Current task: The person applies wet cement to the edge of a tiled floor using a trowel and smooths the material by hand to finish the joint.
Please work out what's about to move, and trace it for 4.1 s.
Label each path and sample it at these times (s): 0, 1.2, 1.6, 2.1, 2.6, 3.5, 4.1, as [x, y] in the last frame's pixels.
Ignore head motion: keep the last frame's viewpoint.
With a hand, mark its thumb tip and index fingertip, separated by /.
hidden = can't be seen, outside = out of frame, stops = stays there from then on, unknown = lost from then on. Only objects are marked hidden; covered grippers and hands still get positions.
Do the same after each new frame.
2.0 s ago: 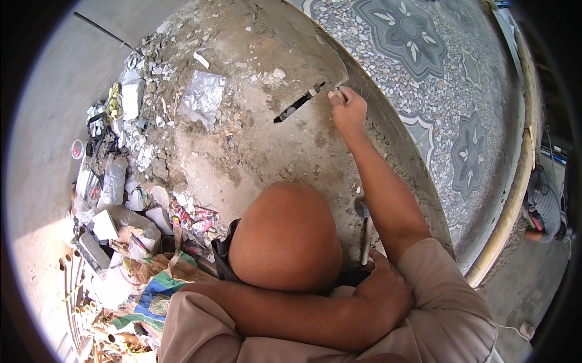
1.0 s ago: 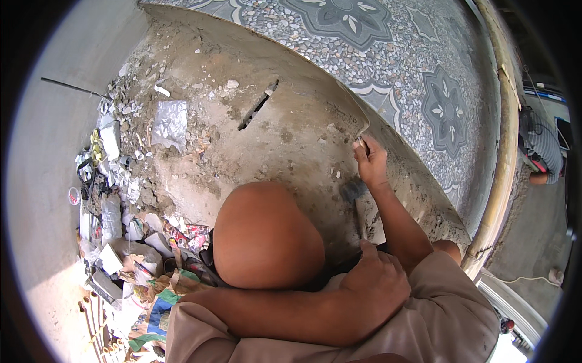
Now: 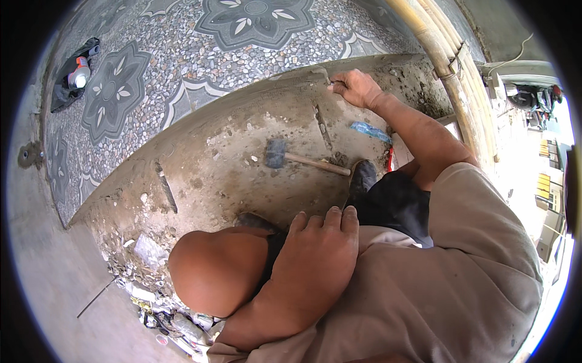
metal trowel with wooden handle: [322, 73] [342, 61] [252, 82] [351, 102] [396, 77] [381, 69] [379, 81]
left hand: [350, 239]/[349, 210] [354, 241]/[346, 209] [345, 238]/[341, 221] [344, 235]/[334, 193] [267, 135]/[268, 107] [255, 30]/[248, 18] [261, 34]/[252, 21]
right hand: [330, 88]/[334, 84] [366, 67]/[367, 65] [281, 90]/[285, 88] [350, 106]/[342, 110] [387, 74]/[380, 77] [371, 67]/[365, 71] [372, 75]/[361, 76]

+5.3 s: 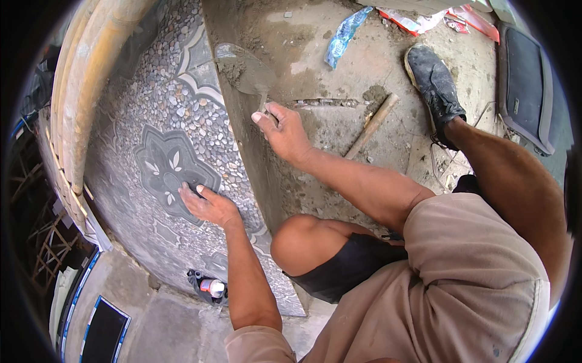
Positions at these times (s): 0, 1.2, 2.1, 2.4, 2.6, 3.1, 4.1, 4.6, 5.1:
metal trowel with wooden handle: [257, 85] [351, 58] [281, 110] [265, 138] [261, 157] [274, 101] [268, 71] [249, 93] [267, 99]
right hand: [256, 115]/[267, 121] [327, 87]/[331, 89] [297, 113]/[289, 127] [283, 137]/[280, 153] [282, 155]/[279, 172] [289, 102]/[288, 117] [283, 71]/[281, 84] [266, 87]/[269, 105] [279, 97]/[280, 114]

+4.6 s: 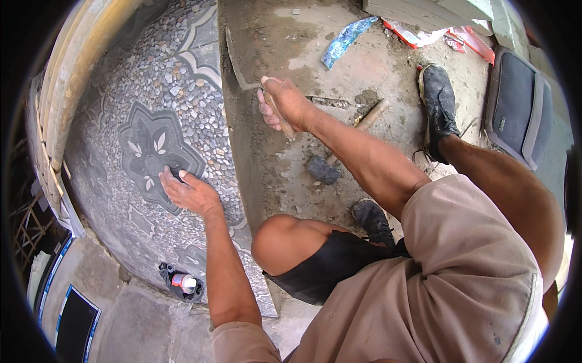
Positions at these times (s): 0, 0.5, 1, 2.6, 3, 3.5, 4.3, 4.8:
metal trowel with wooden handle: [244, 83] [259, 93] [258, 144] [252, 189] [267, 162] [254, 202] [258, 140] [241, 115]
right hand: [262, 79]/[262, 97] [272, 92]/[271, 109] [268, 140]/[274, 159] [266, 184]/[272, 203] [274, 163]/[276, 177] [266, 201]/[270, 219] [264, 146]/[266, 168] [254, 112]/[259, 132]

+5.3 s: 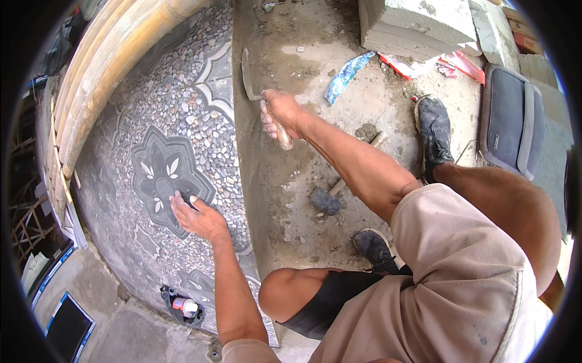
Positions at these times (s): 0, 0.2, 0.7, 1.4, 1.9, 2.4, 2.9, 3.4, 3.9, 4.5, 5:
metal trowel with wooden handle: [252, 93] [254, 73] [255, 20] [263, 28] [272, 47] [258, 69] [265, 83] [253, 97] [262, 83] [260, 110] [277, 142]
left hand: [191, 196]/[177, 192] [189, 197]/[175, 194] [194, 193]/[177, 189] [196, 191]/[180, 186] [193, 199]/[179, 193] [325, 252]/[307, 239] [344, 243]/[326, 231] [356, 234]/[338, 220] [358, 235]/[340, 223] [360, 227]/[342, 214] [409, 247]/[402, 250]
right hand: [265, 97]/[266, 109] [267, 74]/[269, 90] [261, 19]/[267, 29] [272, 28]/[270, 36] [279, 49]/[281, 56] [268, 72]/[276, 83] [271, 83]/[278, 93] [261, 92]/[265, 107] [268, 82]/[274, 95] [265, 107]/[272, 122] [289, 155]/[294, 166]

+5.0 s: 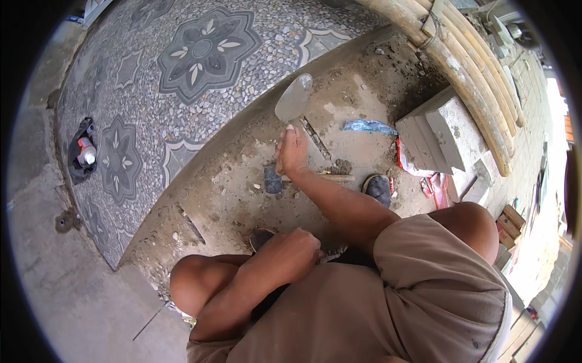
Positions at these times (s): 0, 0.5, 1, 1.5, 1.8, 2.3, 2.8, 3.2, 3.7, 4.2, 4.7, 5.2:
metal trowel with wooden handle: [292, 111] [283, 127] [275, 99] [288, 91] [274, 127] [256, 121] [233, 146] [202, 182] [193, 175] [188, 186] [182, 191] [177, 201]
left hand: [318, 252]/[307, 253] [342, 258]/[326, 253] [337, 258]/[322, 250] [332, 258]/[321, 250] [325, 260]/[320, 246] [319, 262]/[316, 245] [325, 265]/[320, 247] [328, 277]/[328, 260] [336, 287]/[336, 253] [312, 275]/[306, 243] [312, 281]/[309, 253] [332, 253]/[321, 233]
right hand: [289, 125]/[282, 135] [302, 137]/[299, 129] [295, 111]/[294, 103] [307, 99]/[305, 91] [293, 137]/[292, 129] [269, 128]/[271, 121] [249, 155]/[249, 148] [218, 189]/[216, 179] [206, 187]/[208, 177] [199, 195]/[200, 183] [192, 203]/[191, 191] [188, 210]/[186, 201]

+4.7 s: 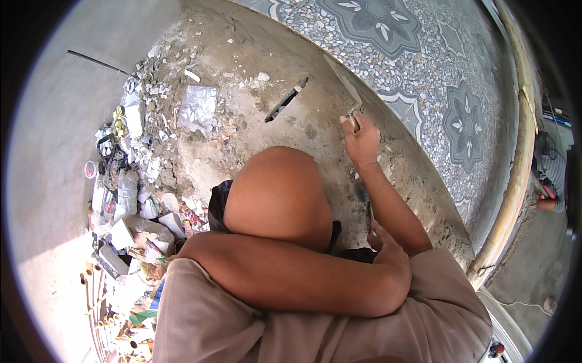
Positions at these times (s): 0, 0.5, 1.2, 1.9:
metal trowel with wooden handle: [355, 102] [316, 80] [361, 110] [347, 152]
left hand: [365, 290]/[371, 270] [366, 281]/[362, 260] [383, 272]/[380, 260] [413, 263]/[421, 254]
right hand: [345, 116]/[352, 111] [308, 96]/[315, 90] [353, 127]/[360, 120] [342, 173]/[348, 170]

